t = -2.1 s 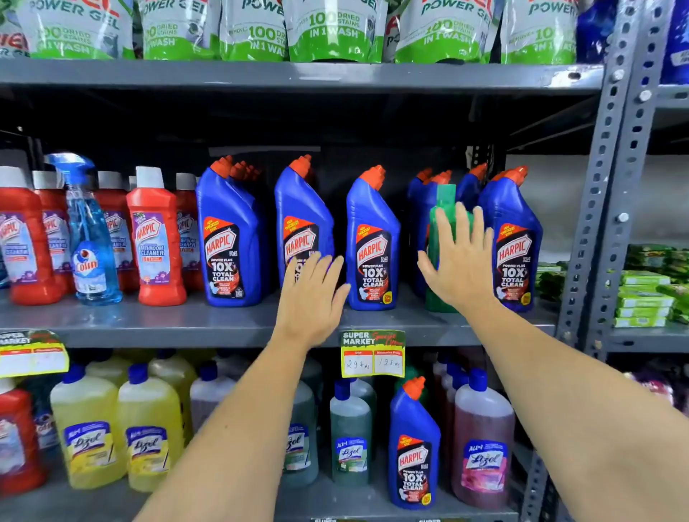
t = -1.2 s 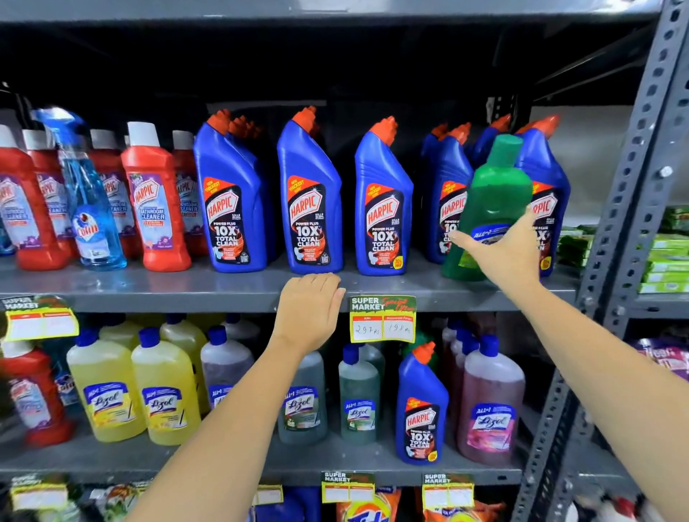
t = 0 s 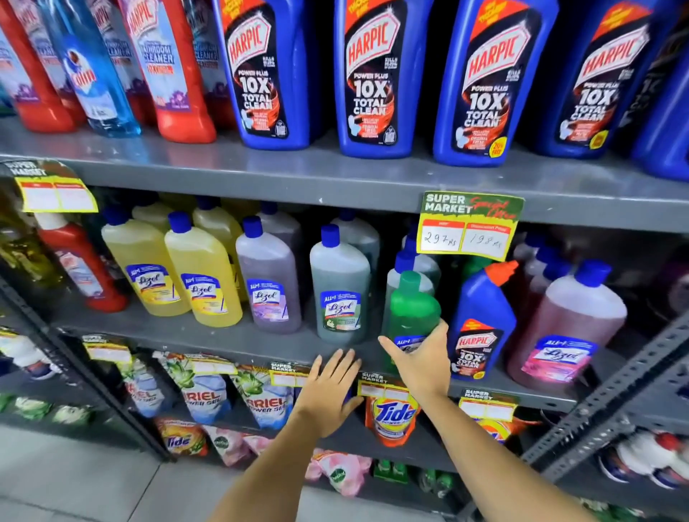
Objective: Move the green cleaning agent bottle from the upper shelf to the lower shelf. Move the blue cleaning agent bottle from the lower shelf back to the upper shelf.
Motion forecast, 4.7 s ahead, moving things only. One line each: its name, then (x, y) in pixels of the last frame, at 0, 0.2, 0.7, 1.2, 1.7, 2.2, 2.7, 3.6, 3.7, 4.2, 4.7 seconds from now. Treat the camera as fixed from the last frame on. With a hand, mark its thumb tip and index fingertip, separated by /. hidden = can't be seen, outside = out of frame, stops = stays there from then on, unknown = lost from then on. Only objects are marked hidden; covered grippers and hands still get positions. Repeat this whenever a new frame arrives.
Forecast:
blue Harpic bottle: (480, 324) (480, 324) (481, 317) (508, 334) outside (654, 41) (638, 44) (620, 47) (620, 47) (613, 73) (613, 73)
left hand: (358, 399)/(349, 377) (357, 404)/(349, 378) (358, 401)/(350, 374) (369, 327)/(373, 296) (420, 179)/(409, 170) (419, 178)/(412, 171) (418, 179)/(409, 172) (416, 179)/(409, 171) (416, 179)/(409, 171) (380, 247)/(373, 204) (369, 392)/(358, 371)
right hand: (380, 338)/(426, 321) (377, 357)/(430, 334) (437, 334)/(508, 329) (458, 348)/(536, 337) (611, 209)/outside (576, 82)/outside (541, 149)/(683, 78) (533, 139)/(669, 74) (534, 138)/(669, 75) (636, 174)/(667, 153) (392, 328)/(443, 302)

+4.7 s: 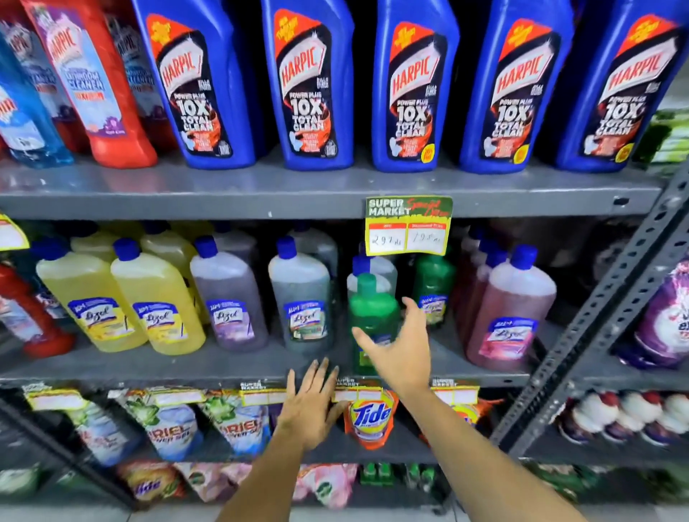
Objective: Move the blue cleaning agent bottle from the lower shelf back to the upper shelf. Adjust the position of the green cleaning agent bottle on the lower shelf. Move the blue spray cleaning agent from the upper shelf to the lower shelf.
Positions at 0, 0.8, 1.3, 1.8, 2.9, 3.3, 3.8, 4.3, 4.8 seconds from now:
green Lizol bottle: (372, 324) (433, 316) (442, 313) (438, 308) (436, 307) (437, 307) (437, 307) hidden hidden
left hand: (342, 396)/(330, 377) (342, 401)/(330, 377) (343, 400)/(331, 376) (344, 401)/(331, 377) (344, 404)/(329, 379) (322, 372)/(314, 351) outside/(20, 265) outside outside
right hand: (356, 329)/(401, 299) (405, 322)/(450, 299) (410, 347)/(461, 325) (407, 342)/(451, 323) (410, 341)/(452, 318) (397, 336)/(427, 307) (145, 214)/(153, 163) outside outside

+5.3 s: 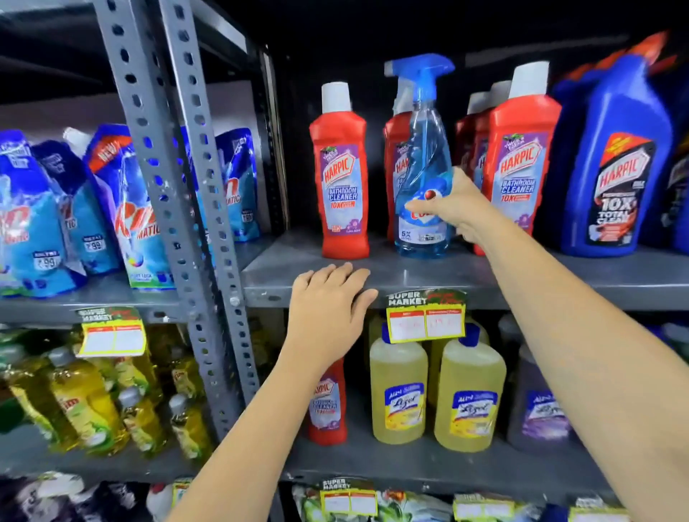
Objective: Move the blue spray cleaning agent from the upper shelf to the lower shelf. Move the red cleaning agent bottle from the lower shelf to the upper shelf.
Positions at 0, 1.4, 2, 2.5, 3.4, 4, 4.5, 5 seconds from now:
blue Colin spray bottle: (423, 165) (377, 401) (374, 402) (359, 406) stops
red Harpic bottle: (327, 398) (327, 398) (327, 398) (327, 398) (306, 389) (430, 143) (401, 179) (406, 177)
left hand: (369, 290)/(361, 278) (336, 501)/(327, 476) (336, 501)/(330, 465) (337, 497)/(331, 465) (337, 508)/(328, 461) (329, 311)/(324, 261) (337, 302)/(331, 276) (338, 299)/(331, 279)
right hand: (405, 210)/(427, 183) (370, 440)/(384, 401) (370, 441)/(384, 401) (367, 421)/(370, 423) (297, 406)/(318, 377) (391, 185)/(438, 125) (383, 186)/(408, 160) (388, 264)/(405, 219)

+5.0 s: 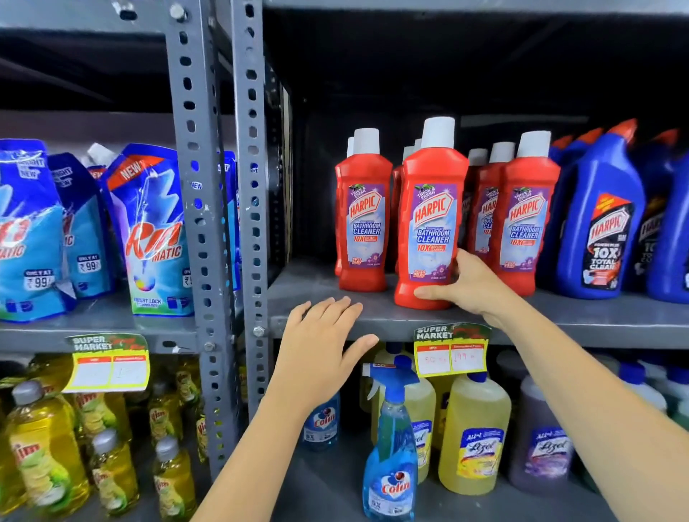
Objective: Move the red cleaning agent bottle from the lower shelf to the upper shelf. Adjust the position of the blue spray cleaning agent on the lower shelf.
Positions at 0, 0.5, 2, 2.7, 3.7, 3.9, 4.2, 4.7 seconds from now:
blue Colin spray bottle: (392, 444) (392, 444) (392, 444) (392, 444) (347, 426) (332, 420) (323, 418) (319, 417)
left hand: (371, 331)/(356, 310) (370, 328)/(357, 308) (369, 334)/(355, 308) outside/(326, 481) outside/(322, 510) outside/(321, 510) outside/(320, 512) outside/(318, 510)
right hand: (413, 298)/(425, 256) (414, 284)/(426, 248) (420, 280)/(439, 253) (423, 430)/(432, 415) (347, 475)/(366, 455) (332, 468)/(350, 440) (324, 468)/(341, 434) (320, 461)/(329, 424)

